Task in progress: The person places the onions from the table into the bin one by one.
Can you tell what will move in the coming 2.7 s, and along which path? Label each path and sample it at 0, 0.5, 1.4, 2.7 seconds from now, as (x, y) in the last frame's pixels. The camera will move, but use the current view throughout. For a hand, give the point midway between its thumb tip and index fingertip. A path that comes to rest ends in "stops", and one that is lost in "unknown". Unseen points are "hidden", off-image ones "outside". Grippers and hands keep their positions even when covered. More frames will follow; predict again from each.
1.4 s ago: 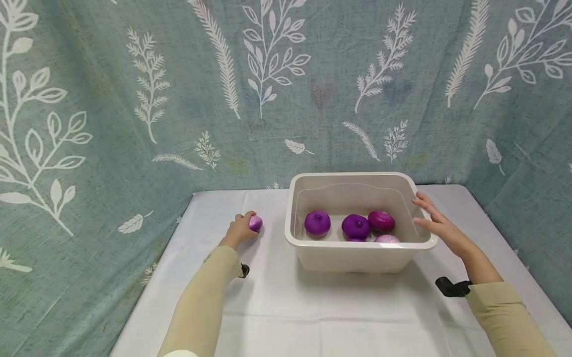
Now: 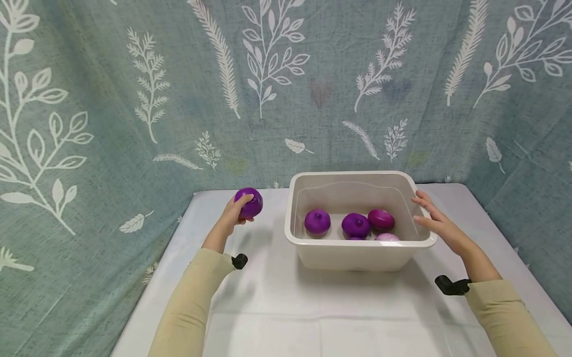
purple onion: (248, 202) (258, 188) (301, 179) (317, 237)
left hand: (238, 194) (247, 179) (293, 175) (264, 183)

